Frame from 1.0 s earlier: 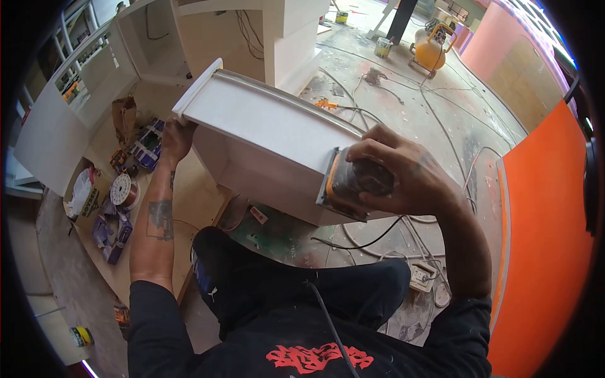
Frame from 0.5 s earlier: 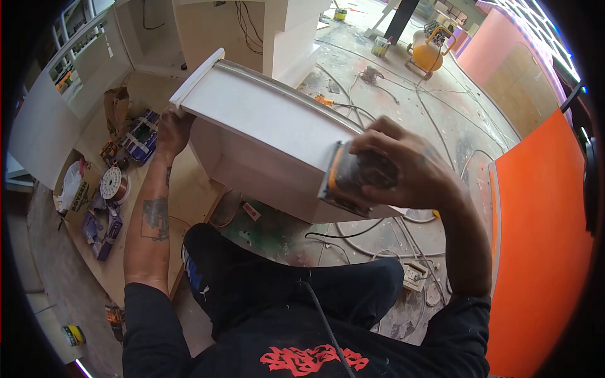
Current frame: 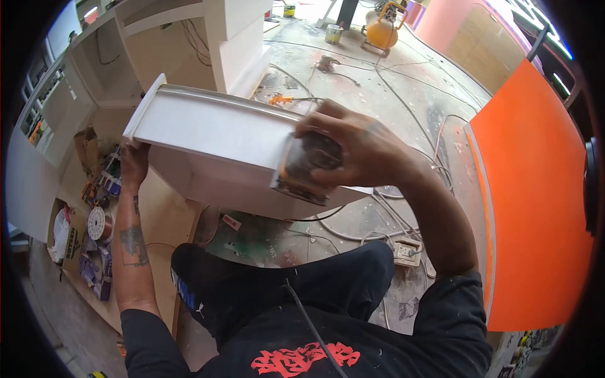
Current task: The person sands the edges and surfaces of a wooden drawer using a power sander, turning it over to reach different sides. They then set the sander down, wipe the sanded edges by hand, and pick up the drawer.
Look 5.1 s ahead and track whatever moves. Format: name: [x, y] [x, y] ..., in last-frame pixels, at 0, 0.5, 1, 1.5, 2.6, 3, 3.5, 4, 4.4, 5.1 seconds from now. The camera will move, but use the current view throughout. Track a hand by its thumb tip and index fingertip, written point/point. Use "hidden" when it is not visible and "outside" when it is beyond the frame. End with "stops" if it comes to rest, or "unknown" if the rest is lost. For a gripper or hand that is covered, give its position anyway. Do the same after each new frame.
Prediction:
orange and gray power sander: [308, 166] [368, 171] [239, 139] [200, 122] [140, 123] [143, 125] [205, 150] [150, 121] [243, 142] [312, 152]
white wooden drawer: [236, 153] [245, 154] [232, 155] [237, 159] [213, 163] [216, 161] [206, 161] [220, 161] [219, 156] [232, 151]
right hand: [321, 173]/[304, 134] [381, 183]/[374, 148] [252, 142]/[229, 103] [200, 124]/[188, 84] [142, 113]/[126, 87] [144, 115]/[131, 85] [215, 149]/[200, 110] [150, 114]/[141, 82] [255, 142]/[241, 101] [327, 157]/[315, 118]

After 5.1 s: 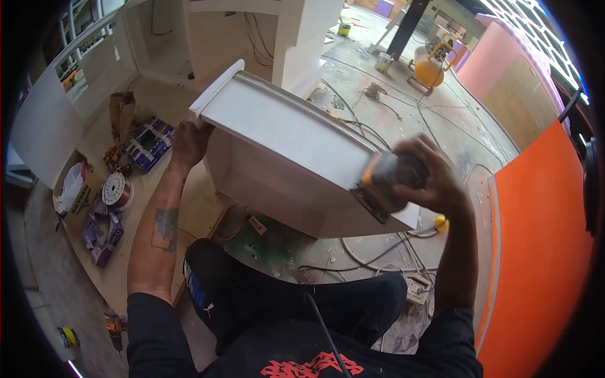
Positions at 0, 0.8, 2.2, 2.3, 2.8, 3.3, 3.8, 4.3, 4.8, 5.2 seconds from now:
orange and gray power sander: [389, 182] [410, 208] [254, 116] [238, 107] [226, 99] [351, 165] [435, 220] [430, 244] [384, 271] [376, 266]
white wooden drawer: [293, 159] [302, 166] [286, 166] [279, 163] [278, 162] [298, 162] [300, 165] [296, 167] [289, 166] [284, 167]
left hand: [212, 121]/[205, 117] [204, 119]/[205, 114] [216, 122]/[217, 115] [217, 120]/[216, 112] [218, 121]/[214, 117] [194, 127]/[201, 117] [199, 125]/[209, 116] [197, 124]/[209, 113] [170, 117]/[177, 103] [167, 125]/[172, 114]
right hand: [402, 190]/[399, 153] [418, 218]/[418, 183] [267, 113]/[247, 71] [249, 104]/[232, 64] [235, 91]/[222, 56] [361, 171]/[351, 129] [442, 228]/[450, 198] [436, 247]/[448, 229] [386, 271]/[400, 261] [373, 268]/[384, 256]

